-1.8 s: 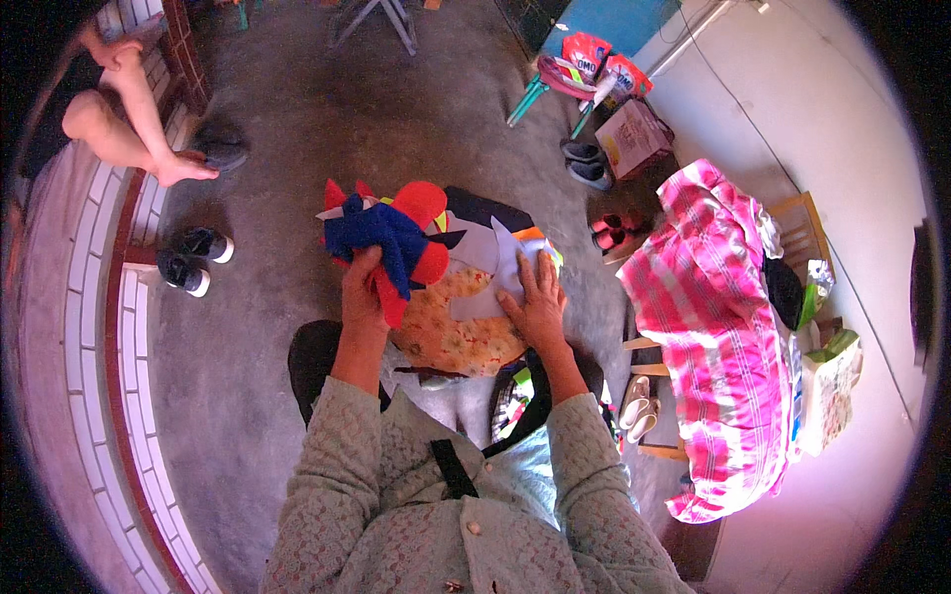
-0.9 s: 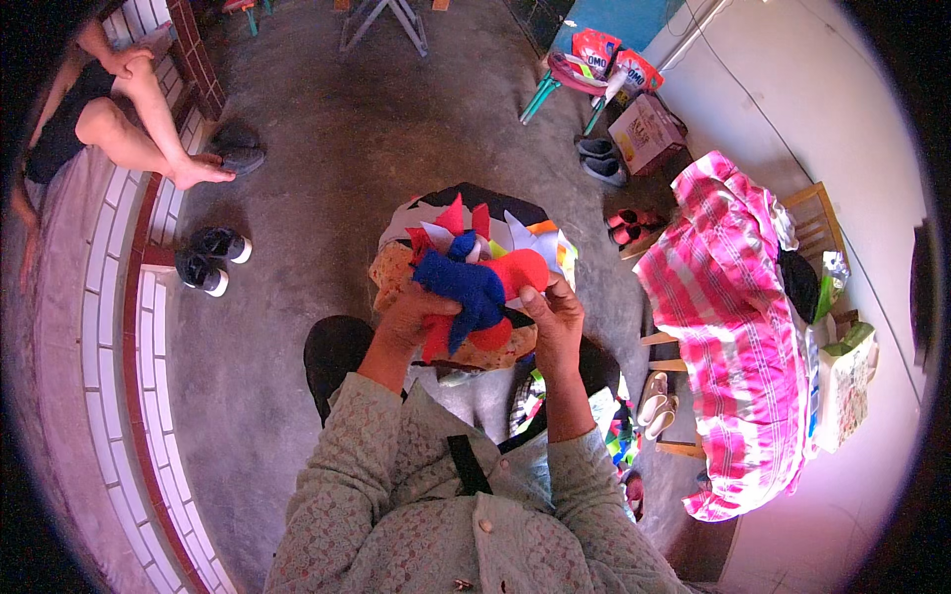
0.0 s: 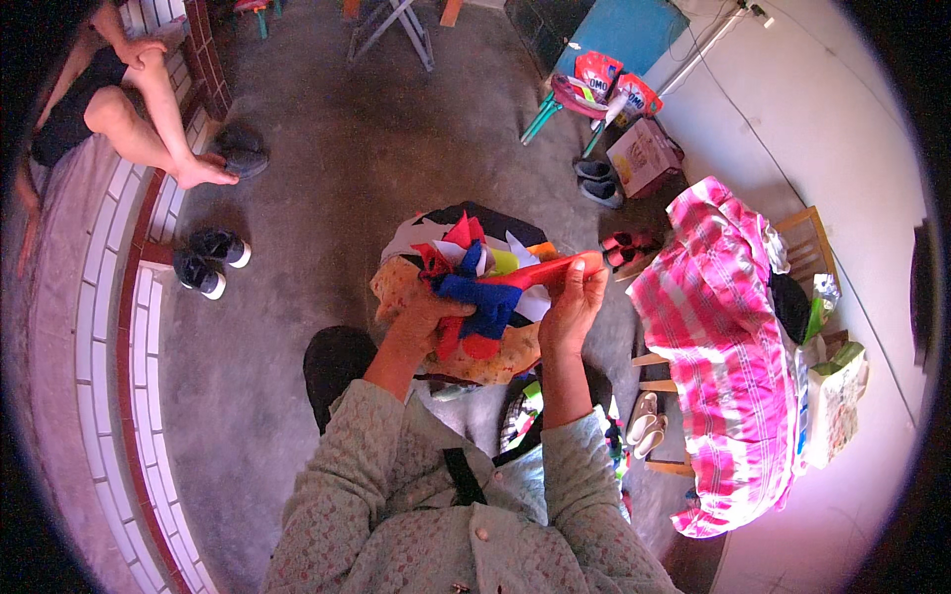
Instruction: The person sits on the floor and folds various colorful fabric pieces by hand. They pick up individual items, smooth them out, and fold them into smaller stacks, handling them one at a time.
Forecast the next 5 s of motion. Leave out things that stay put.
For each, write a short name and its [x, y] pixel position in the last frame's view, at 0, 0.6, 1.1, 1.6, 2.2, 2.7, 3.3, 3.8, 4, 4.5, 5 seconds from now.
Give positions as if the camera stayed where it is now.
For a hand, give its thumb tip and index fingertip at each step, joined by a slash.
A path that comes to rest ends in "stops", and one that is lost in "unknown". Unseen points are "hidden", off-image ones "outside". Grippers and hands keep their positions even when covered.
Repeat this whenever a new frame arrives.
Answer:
bunch of colorful fabric scraps: [458, 276] [441, 275] [442, 272] [445, 274] [445, 274] [448, 277] [454, 286] [455, 279] [445, 273] [425, 262] [373, 250]
red fabric strip with rounded end: [545, 273] [575, 249] [565, 196] [496, 229] stops
dark blue fabric piece: [487, 303] [481, 286] [465, 288] [472, 290] [472, 290] [477, 292] [486, 297] [533, 292] [533, 297] [518, 328] [513, 326]
long red fabric strip with square end: [480, 346] hidden hidden hidden hidden hidden hidden [487, 279] [478, 277] [458, 265] [407, 242]
left hand: [477, 308]/[476, 265] [461, 290]/[449, 260] [459, 299]/[441, 261] [463, 294]/[452, 270] [464, 292]/[450, 264] [466, 292]/[455, 262] [480, 305]/[475, 275] [476, 292]/[464, 259] [468, 288]/[455, 253] [439, 282]/[430, 250] [388, 268]/[378, 230]
right hand: [583, 261]/[576, 262] [630, 232]/[632, 232] [612, 191]/[612, 183] [547, 236]/[551, 230] [527, 256]/[549, 221] [517, 273]/[534, 236] [507, 326]/[498, 282] [565, 295]/[547, 279] [576, 297]/[550, 276] [532, 314]/[529, 303] [540, 333]/[532, 295]

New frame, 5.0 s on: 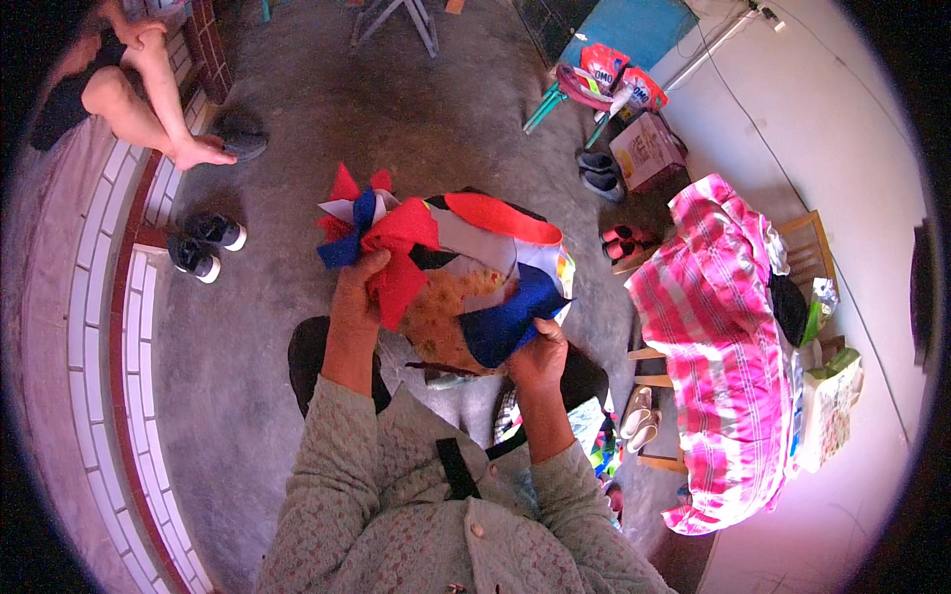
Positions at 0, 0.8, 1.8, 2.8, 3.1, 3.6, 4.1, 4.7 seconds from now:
bunch of colorful fabric scraps: [371, 235] [329, 239] [353, 243] [448, 272] [451, 276] [453, 271] [433, 255] [412, 250]
dark blue fabric piece: [513, 316] [564, 266] [475, 262] [461, 267] stops
long red fabric strip with square end: [407, 227] [363, 219] [386, 228] [479, 283] [487, 293] [505, 295] [504, 299] [514, 293]
left hand: [387, 254]/[377, 214] [339, 255]/[333, 223] [363, 260]/[360, 226] [466, 292]/[463, 256] [477, 293]/[472, 259] [468, 267]/[458, 244] [441, 257]/[432, 235] [426, 250]/[413, 225]
right hand: [541, 324]/[534, 286] [559, 285]/[565, 263] [411, 301]/[420, 256] [494, 305]/[517, 257] [491, 301]/[497, 279] [525, 293]/[521, 282] [532, 294]/[525, 281] [565, 260]/[552, 252]

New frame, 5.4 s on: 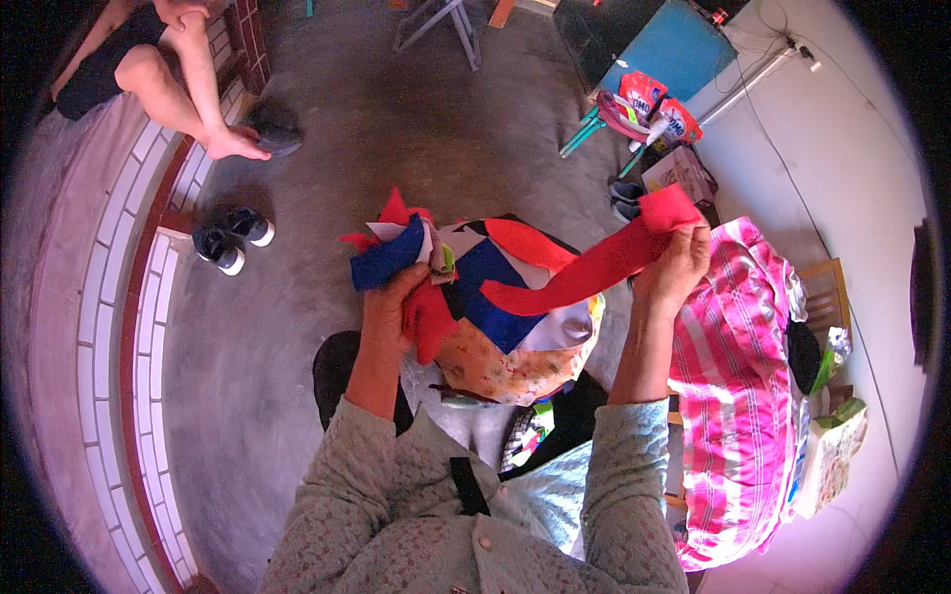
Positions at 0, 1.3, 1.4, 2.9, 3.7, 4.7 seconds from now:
bunch of colorful fabric scraps: [404, 267] [384, 259] [369, 260] [387, 258] [395, 258] [436, 267]
long red fabric strip with square end: [594, 269] [528, 252] [512, 248] [557, 266] [534, 269] [529, 267]
left hand: [425, 268]/[417, 237] [391, 256]/[378, 234] [388, 257]/[375, 234] [401, 256]/[393, 235] [408, 259]/[399, 236] [450, 273]/[443, 245]
right hand: [684, 218]/[676, 211] [596, 245]/[598, 233] [592, 244]/[595, 232] [640, 287]/[620, 282] [597, 284]/[593, 286] [567, 320]/[580, 295]

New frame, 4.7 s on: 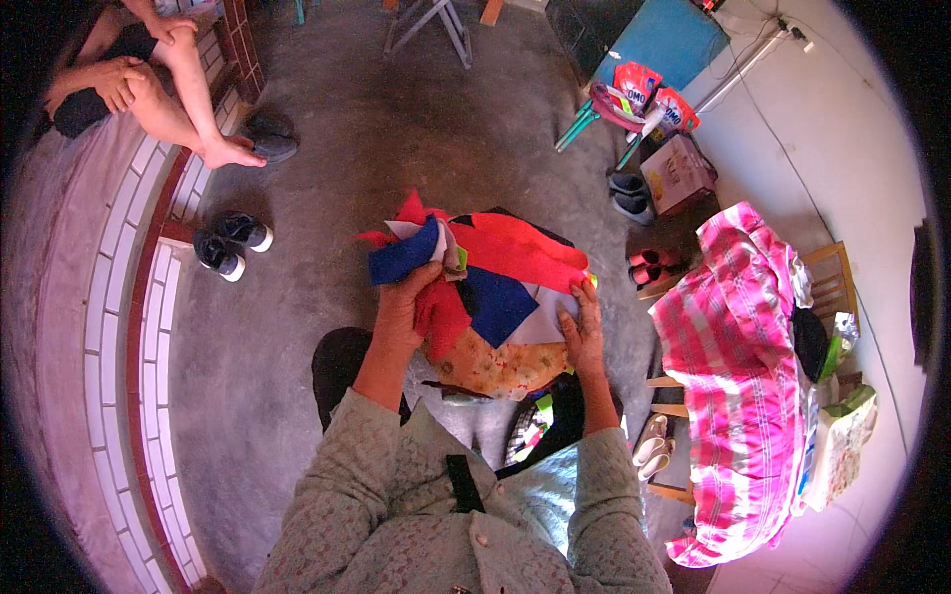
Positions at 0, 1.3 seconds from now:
bunch of colorful fabric scraps: [422, 263] [494, 301]
left hand: [436, 268]/[429, 241] [525, 335]/[510, 280]
right hand: [562, 314]/[575, 288] [528, 319]/[528, 290]

